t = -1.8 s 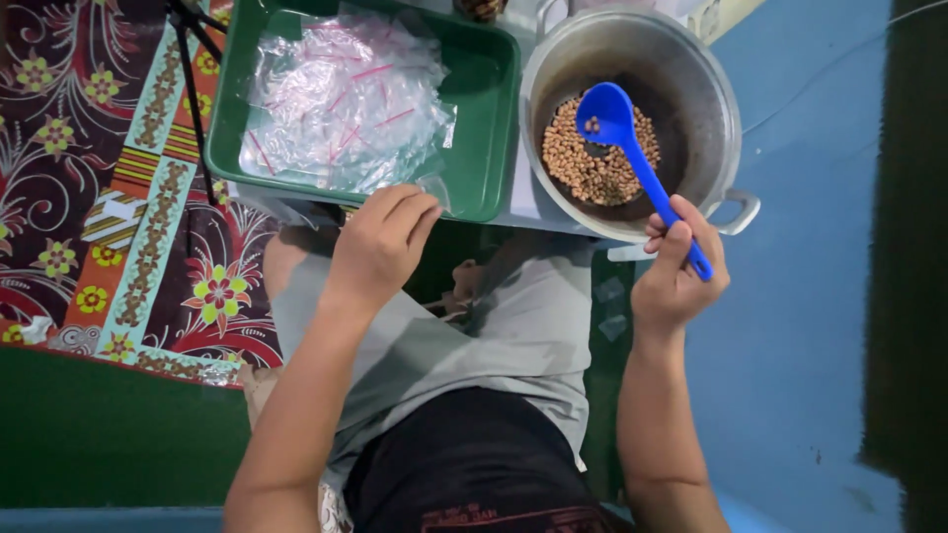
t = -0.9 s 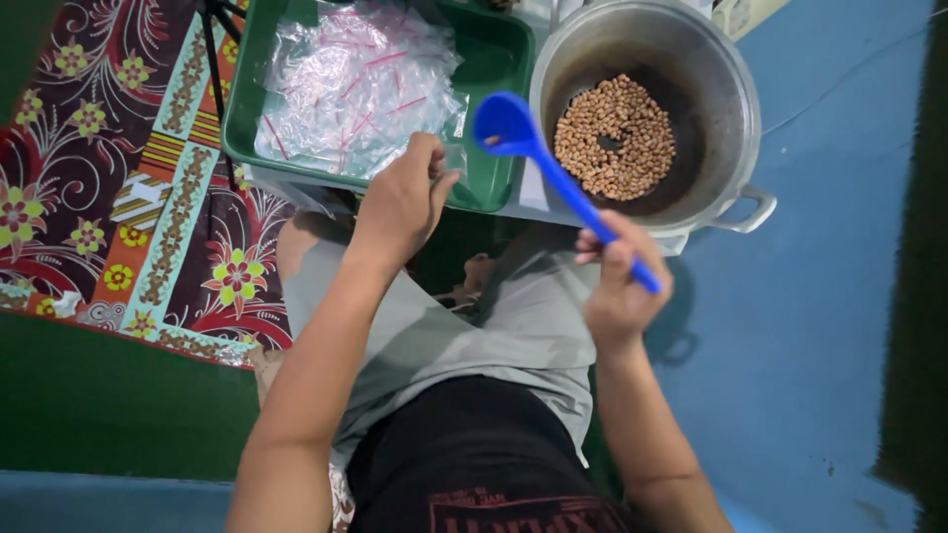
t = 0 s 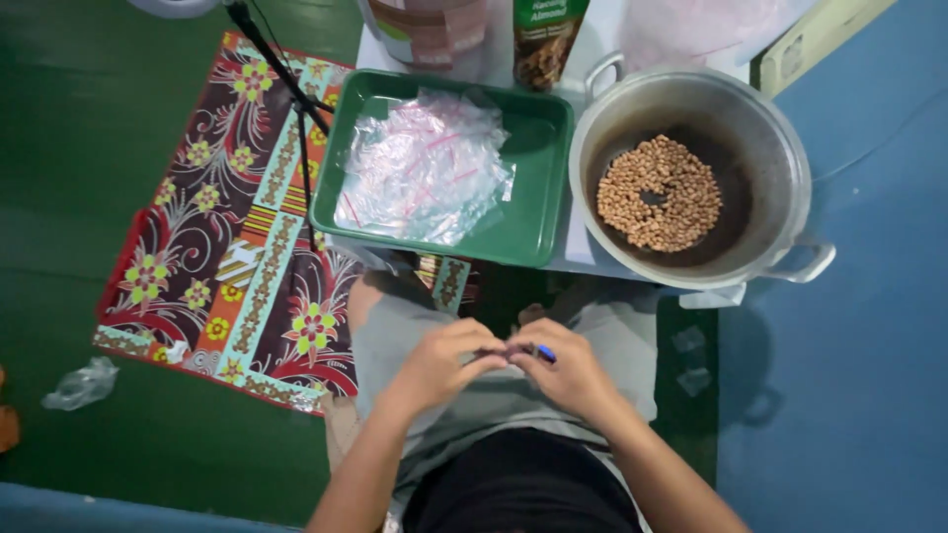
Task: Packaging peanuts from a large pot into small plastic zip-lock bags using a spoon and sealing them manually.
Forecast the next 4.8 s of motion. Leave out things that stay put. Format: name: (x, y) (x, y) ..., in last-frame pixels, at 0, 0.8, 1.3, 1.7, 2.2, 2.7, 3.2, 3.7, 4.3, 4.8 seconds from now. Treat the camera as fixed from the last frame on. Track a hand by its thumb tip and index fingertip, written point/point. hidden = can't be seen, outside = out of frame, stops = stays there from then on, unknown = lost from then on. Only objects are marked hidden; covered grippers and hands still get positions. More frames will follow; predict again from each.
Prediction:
blue plastic spoon: (551, 357) (581, 371) (572, 367) (585, 359) (642, 350) (643, 343) (641, 352) (627, 373) (603, 396) (639, 376)
small clear zip-lock bag: (502, 355) (505, 359) (498, 356) (506, 350) outside hidden hidden hidden hidden hidden
green almond snack pouch: (547, 40) (547, 40) (547, 40) (547, 40) (547, 40) (547, 40) (550, 51) (540, 41) (564, 393) (561, 368)
left hand: (503, 359)/(505, 352) (501, 365)/(503, 357) (492, 359)/(492, 354) (487, 352)/(491, 347) outside/(4, 416) (468, 37)/outside (533, 36)/(539, 17) (513, 15)/(505, 25) (544, 360)/(562, 354) (495, 374)/(509, 369)
right hand: (511, 356)/(507, 343) (517, 363)/(516, 359) (508, 361)/(506, 352) (513, 362)/(517, 336) (581, 315)/(588, 314) (584, 317)/(588, 313) (582, 321)/(584, 317) (560, 347)/(563, 337) (566, 461)/(539, 351) (566, 416)/(552, 356)

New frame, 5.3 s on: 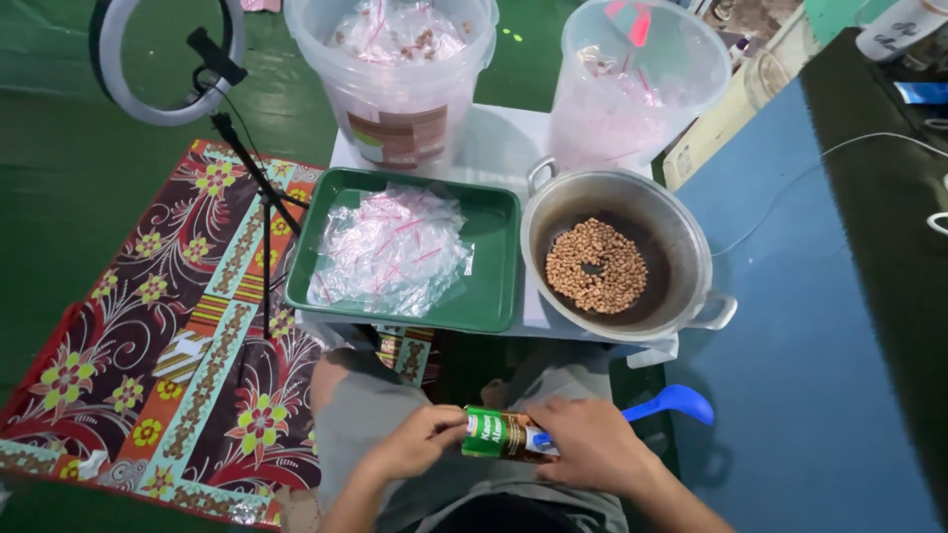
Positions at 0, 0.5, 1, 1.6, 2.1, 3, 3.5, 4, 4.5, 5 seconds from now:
blue plastic spoon: (631, 415) (631, 424) (629, 428) (607, 432) (598, 431) (587, 431) (601, 433) (604, 441) (607, 435) (610, 435)
green almond snack pouch: (507, 435) (502, 446) (495, 448) (497, 443) (497, 431) (508, 407) (484, 235) (492, 136) (503, 136) (500, 143)
left hand: (466, 432)/(463, 440) (468, 453)/(487, 439) (464, 453)/(481, 437) (453, 448)/(462, 440) (464, 430)/(470, 416) (516, 423)/(494, 317) (480, 240)/(475, 202) (489, 126)/(492, 102) (503, 137)/(501, 97) (374, 70)/(340, 46)
right hand: (543, 470)/(532, 422) (537, 488)/(539, 436) (533, 496)/(530, 435) (528, 480)/(512, 429) (524, 468)/(511, 414) (523, 452)/(517, 395) (524, 425)/(531, 381) (555, 409)/(555, 405) (559, 404)/(557, 400) (562, 404)/(561, 399)

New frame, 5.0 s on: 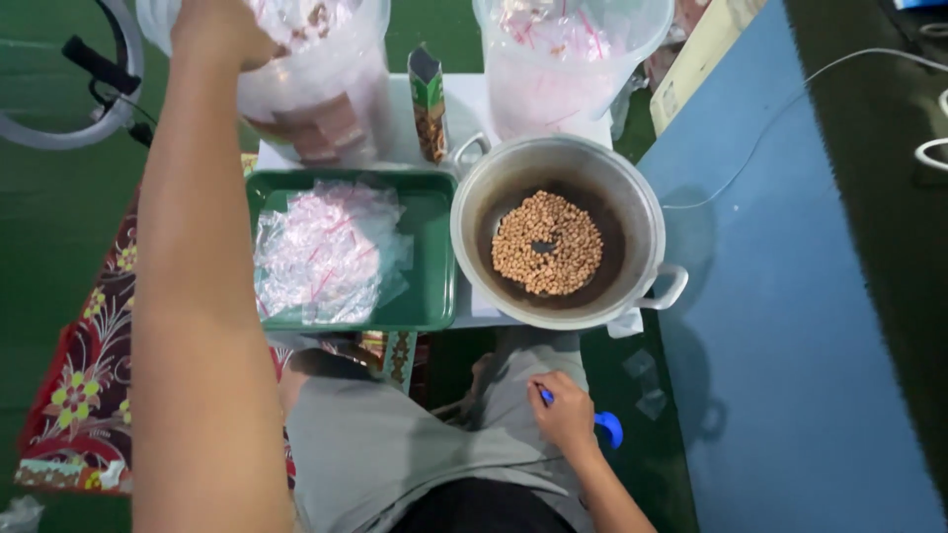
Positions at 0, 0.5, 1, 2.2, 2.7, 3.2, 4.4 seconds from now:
blue plastic spoon: (584, 413) (580, 413) (581, 416) (513, 438) (534, 435) (549, 435) (511, 484)
small clear zip-lock bag with peanuts: hidden hidden hidden (444, 421) (296, 249) hidden hidden
left hand: (279, 52)/(235, 31) (258, 79)/(238, 63) (225, 47)/(252, 44) (436, 424)/(439, 407) (289, 253)/(275, 267) unknown
right hand: (533, 387)/(532, 381) (529, 386)/(529, 381) (528, 390)/(528, 384) (464, 425)/(459, 411) (487, 416)/(484, 399) (518, 419)/(512, 405) (479, 464)/(486, 408)

